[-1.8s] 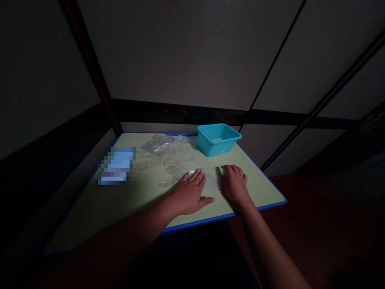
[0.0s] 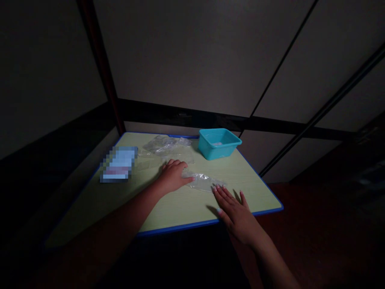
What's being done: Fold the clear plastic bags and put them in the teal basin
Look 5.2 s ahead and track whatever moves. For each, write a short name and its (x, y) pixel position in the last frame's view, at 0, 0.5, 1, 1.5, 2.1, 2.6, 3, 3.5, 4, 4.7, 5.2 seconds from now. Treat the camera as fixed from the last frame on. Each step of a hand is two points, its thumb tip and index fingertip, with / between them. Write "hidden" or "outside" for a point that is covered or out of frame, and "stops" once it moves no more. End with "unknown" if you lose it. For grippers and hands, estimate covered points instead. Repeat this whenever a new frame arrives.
clear plastic bag: (199, 181) (199, 179) (195, 178) (194, 177) (197, 177) (195, 177) (194, 178) stops
left hand: (193, 179)/(187, 169) (194, 183)/(188, 174) (195, 186)/(186, 174) (185, 169)/(176, 173) (193, 198)/(196, 189) (190, 202)/(190, 187) (184, 194)/(180, 197) (185, 170)/(179, 171) (184, 176)/(177, 173) (180, 172)/(175, 171) (178, 170)/(175, 171)
right hand: (217, 209)/(213, 189) (226, 196)/(218, 183) (206, 183)/(200, 168) (201, 183)/(198, 168) unknown

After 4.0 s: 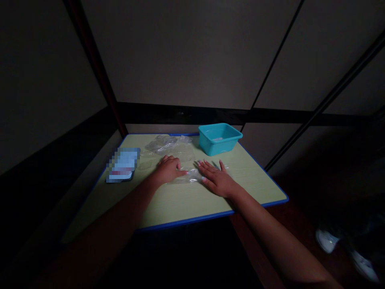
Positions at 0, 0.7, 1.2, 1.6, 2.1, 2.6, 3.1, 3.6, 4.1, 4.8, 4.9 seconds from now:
left hand: (186, 173)/(179, 170) (181, 169)/(177, 169) (179, 167)/(176, 168) (180, 166)/(177, 168) (180, 168)/(175, 170) (178, 168)/(175, 169) (177, 164)/(176, 166) (212, 199)/(207, 172) (208, 193)/(201, 171) (203, 186)/(199, 168) (201, 184)/(198, 168)
right hand: (202, 180)/(197, 165) (200, 184)/(194, 168) (203, 178)/(197, 163) (204, 169)/(201, 166) (197, 168)/(199, 169) (197, 168)/(199, 169) (196, 167)/(199, 168) (199, 169)/(197, 167) (200, 166)/(194, 161) (202, 161)/(197, 157) (201, 161)/(197, 156)

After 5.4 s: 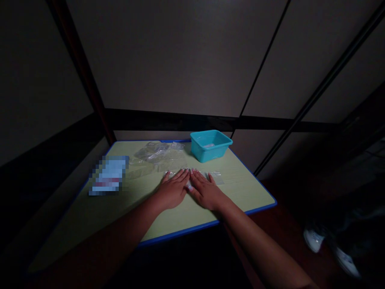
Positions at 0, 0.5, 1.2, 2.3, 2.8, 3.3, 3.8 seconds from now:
left hand: (186, 187)/(191, 174) (188, 186)/(192, 175) (185, 187)/(182, 171) (184, 184)/(189, 173) stops
right hand: (189, 188)/(189, 173) (204, 185)/(205, 173) unknown

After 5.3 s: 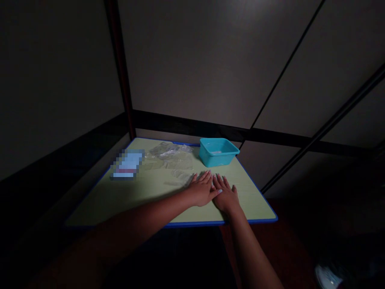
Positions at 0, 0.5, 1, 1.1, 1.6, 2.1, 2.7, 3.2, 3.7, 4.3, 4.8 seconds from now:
left hand: (220, 191)/(214, 177) (214, 187)/(210, 175) (192, 184)/(191, 172) (190, 184)/(188, 171) (182, 177)/(182, 165) (192, 185)/(192, 172) (180, 181)/(179, 168) (177, 179)/(174, 167) (187, 186)/(190, 173) (182, 180)/(175, 167) (196, 193)/(199, 177)

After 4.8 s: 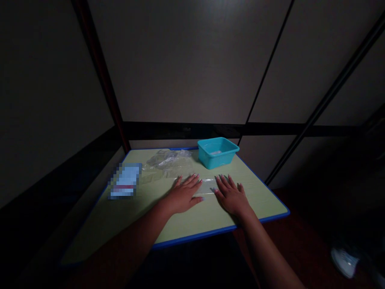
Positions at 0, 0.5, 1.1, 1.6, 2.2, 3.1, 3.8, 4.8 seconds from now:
left hand: (202, 199)/(203, 182) (199, 199)/(200, 182) (187, 184)/(182, 172) (194, 190)/(188, 174) (196, 193)/(196, 179) unknown
right hand: (216, 190)/(216, 177) (219, 187)/(222, 175) (219, 189)/(220, 178) (211, 195)/(214, 179) (218, 176)/(221, 174) (215, 183)/(218, 182) (215, 181)/(216, 181) (214, 186)/(217, 182)

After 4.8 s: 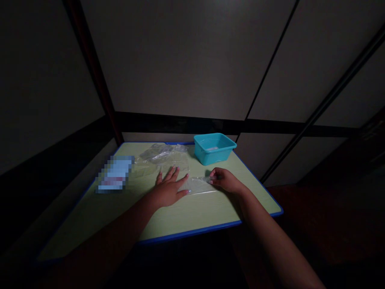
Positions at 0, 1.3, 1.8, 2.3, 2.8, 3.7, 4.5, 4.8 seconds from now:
right hand: (208, 182)/(212, 178) (209, 172)/(210, 180) (209, 174)/(213, 174) (211, 176)/(212, 173) (211, 176)/(213, 174) (209, 177)/(214, 179) (210, 172)/(214, 175) (210, 172)/(214, 175)

